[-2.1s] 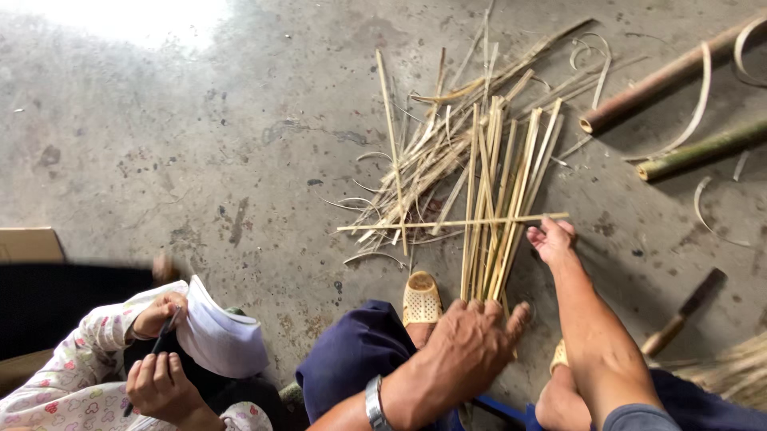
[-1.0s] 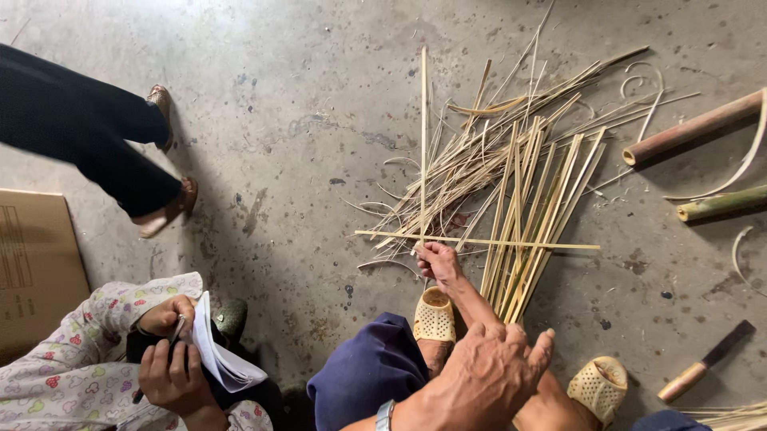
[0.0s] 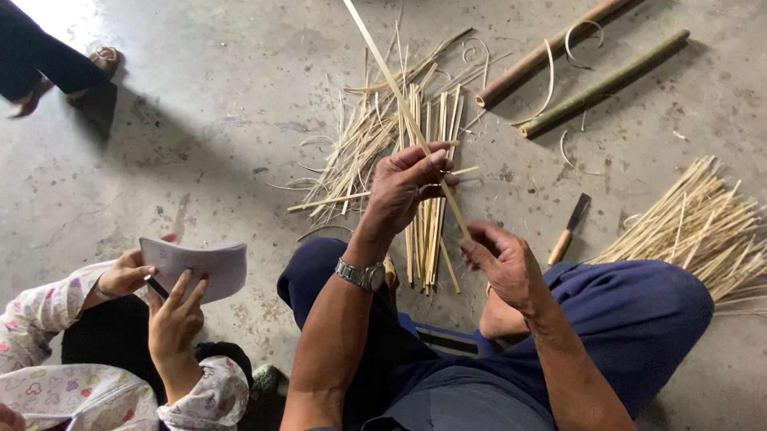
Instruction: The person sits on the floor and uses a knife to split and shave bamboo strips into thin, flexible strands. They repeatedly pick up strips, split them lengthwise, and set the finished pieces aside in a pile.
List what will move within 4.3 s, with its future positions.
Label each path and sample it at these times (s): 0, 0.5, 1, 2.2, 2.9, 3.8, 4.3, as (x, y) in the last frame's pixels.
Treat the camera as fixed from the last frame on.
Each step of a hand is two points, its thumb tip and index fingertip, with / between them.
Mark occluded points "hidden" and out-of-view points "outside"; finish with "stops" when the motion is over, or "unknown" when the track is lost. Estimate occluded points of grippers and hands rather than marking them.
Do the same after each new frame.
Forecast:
long pale bamboo strip: (405, 113) (418, 122) (409, 114) (460, 189) (463, 199) (423, 128) (432, 168)
left hand: (435, 156)/(448, 146) (426, 155)/(445, 147) (421, 151)/(435, 145) (456, 196)/(459, 180) (480, 220)/(484, 213) (446, 181)/(454, 177) (427, 154)/(437, 156)
right hand: (463, 246)/(457, 232) (463, 229)/(464, 226) (472, 233)/(467, 236) (513, 223)/(509, 200) (492, 228)/(503, 213) (484, 270)/(474, 271) (511, 288)/(498, 288)

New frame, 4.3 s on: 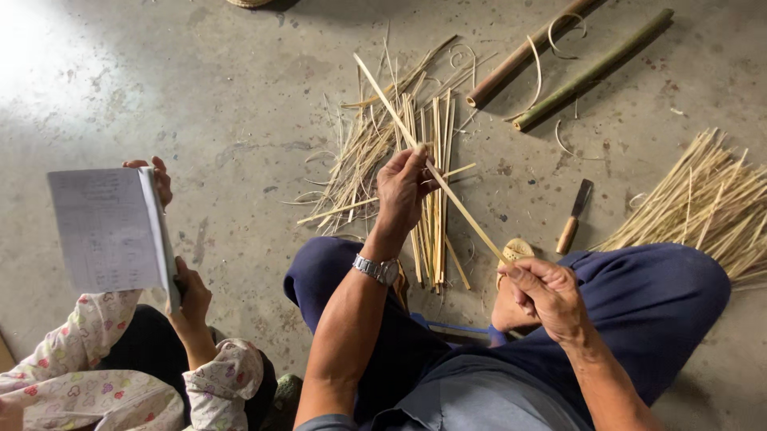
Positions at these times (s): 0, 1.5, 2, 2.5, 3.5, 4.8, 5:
long pale bamboo strip: (429, 164) (513, 238) (437, 177) hidden hidden (444, 297) (440, 301)
wooden-handled knife: (574, 217) (574, 217) (574, 217) (574, 217) (651, 183) (505, 335) (503, 335)
left hand: (417, 147)/(429, 148) (512, 243)/(517, 228) (447, 193)/(451, 185) (410, 142)/(409, 134) (466, 181)/(467, 171) (444, 308)/(442, 292) (437, 311)/(440, 295)
right hand: (513, 272)/(501, 273) (543, 263)/(547, 237) (640, 167)/(629, 158) (544, 228)/(559, 232) (641, 188)/(632, 193) (474, 330)/(462, 289) (472, 334)/(457, 295)

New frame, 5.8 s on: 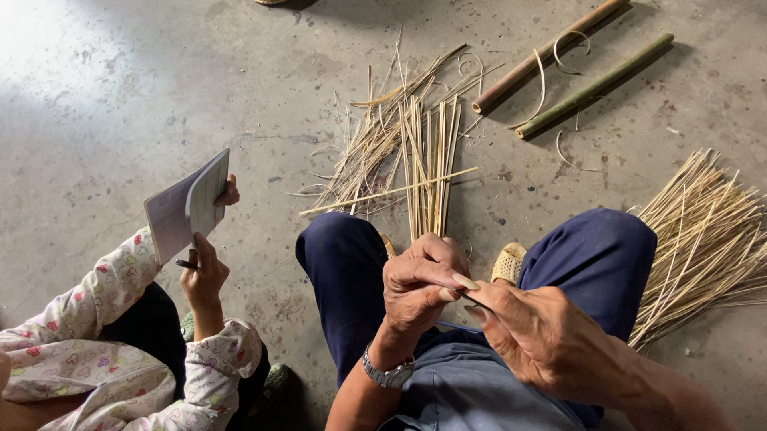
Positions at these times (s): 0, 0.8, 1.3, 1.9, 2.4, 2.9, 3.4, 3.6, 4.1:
wooden-handled knife: (509, 326) (511, 329) (509, 330) (502, 313) (504, 301) (504, 296) (501, 291) (503, 291) (507, 287)
left hand: (453, 299)/(457, 281) (462, 305)/(461, 287) (464, 306)/(458, 284) (475, 299)/(450, 287) (476, 294)/(462, 286) (473, 286)/(468, 282) (472, 283)/(467, 279) (472, 277)/(465, 276) (475, 272)/(467, 270)
right hand: (474, 324)/(470, 294) (482, 327)/(479, 295) (493, 339)/(488, 317) (488, 328)/(491, 316) (486, 314)/(487, 307) (489, 304)/(488, 299) (483, 297)/(486, 301) (487, 292)/(484, 290) (483, 296)/(489, 293)

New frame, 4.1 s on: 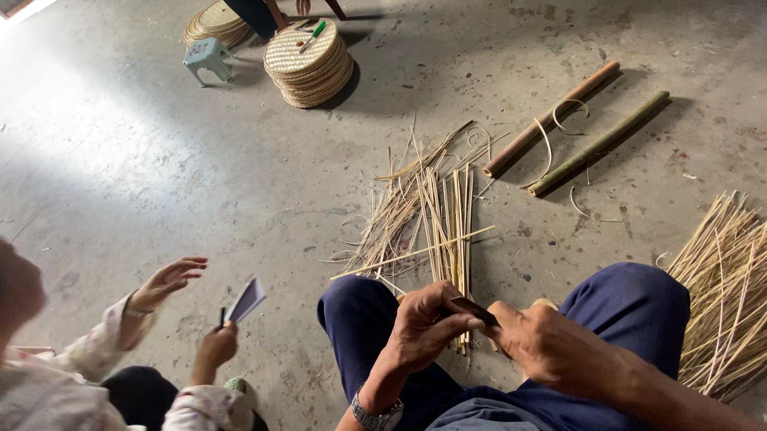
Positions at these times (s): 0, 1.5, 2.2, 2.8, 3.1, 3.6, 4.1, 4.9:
wooden-handled knife: (512, 335) (522, 348) (520, 350) (512, 350) (514, 349) (530, 349) (497, 376) (493, 376)
left hand: (476, 320)/(469, 319) (470, 316)/(463, 269) (461, 318)/(455, 262) (465, 332)/(462, 315) (470, 339)/(465, 326) (465, 333)/(463, 323) (442, 347)/(449, 335) (443, 353)/(449, 337)
right hand: (487, 345)/(494, 341) (489, 333)/(469, 314) (483, 329)/(464, 320) (487, 352)/(489, 329) (497, 354)/(502, 339) (500, 344)/(500, 341) (467, 372)/(463, 347) (464, 376)/(460, 346)

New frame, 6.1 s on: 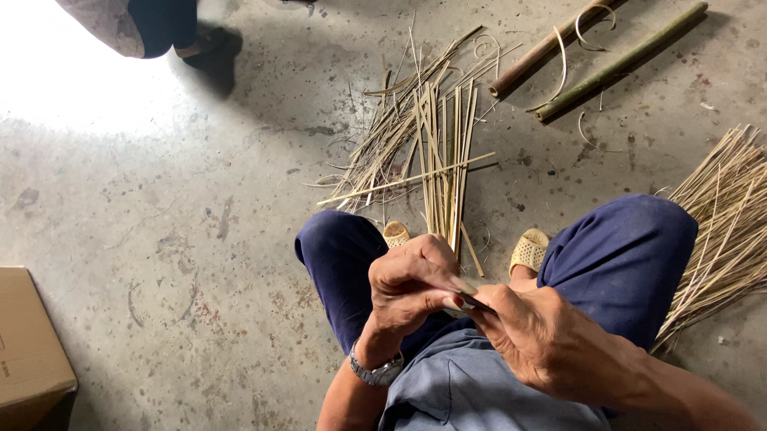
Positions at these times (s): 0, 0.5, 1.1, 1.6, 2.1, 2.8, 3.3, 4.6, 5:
long pale bamboo strip: (458, 289) (407, 248) (391, 257) (399, 253) (383, 234) (361, 254) (359, 242) (363, 248) (404, 241)
wooden-handled knife: (506, 323) (511, 313) (510, 290) (509, 283) (518, 281) (476, 290) (479, 279) (503, 246) (524, 199)
left hand: (459, 306)/(452, 289) (466, 301)/(450, 291) (466, 291)/(452, 285) (466, 271)/(455, 265) (465, 253)/(455, 205) (437, 270)/(421, 215) (448, 227)/(419, 199) (428, 206)/(401, 165) (403, 249)/(408, 234)
right hand: (474, 325)/(463, 287) (504, 332)/(491, 305) (495, 310)/(490, 293) (484, 295)/(473, 271) (482, 263)/(460, 253) (446, 271)/(438, 259) (454, 249)/(442, 234) (472, 211)/(462, 195) (506, 142)/(491, 167)

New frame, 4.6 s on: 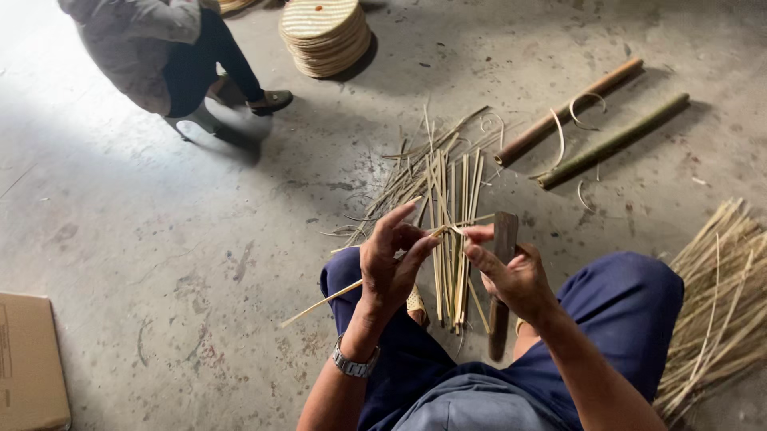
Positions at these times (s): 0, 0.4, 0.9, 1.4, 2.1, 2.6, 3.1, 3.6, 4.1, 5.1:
long pale bamboo strip: (374, 275) (411, 271) (419, 279) (411, 272) (433, 262) (473, 276) (488, 279) (479, 286) (463, 293) (434, 313)
wooden-handled knife: (501, 285) (520, 241) (523, 254) (531, 342) (514, 355) (495, 354) (498, 360) (506, 353) (505, 353) (532, 327)
left hand: (435, 241)/(414, 203) (410, 280)/(416, 267) (395, 300)/(403, 306) (402, 289)/(413, 289) (416, 281)/(421, 279) (428, 309)/(433, 305) (431, 322)/(435, 318) (425, 331)/(431, 321) (422, 335)/(428, 325) (395, 353)/(402, 345)
right hand: (474, 251)/(465, 237) (504, 191)/(491, 211) (517, 191)/(509, 200) (534, 285)/(512, 295) (481, 309)/(465, 277) (452, 318)/(431, 288) (457, 328)/(434, 303) (471, 320)/(449, 297) (467, 318)/(447, 301) (498, 286)/(481, 271)

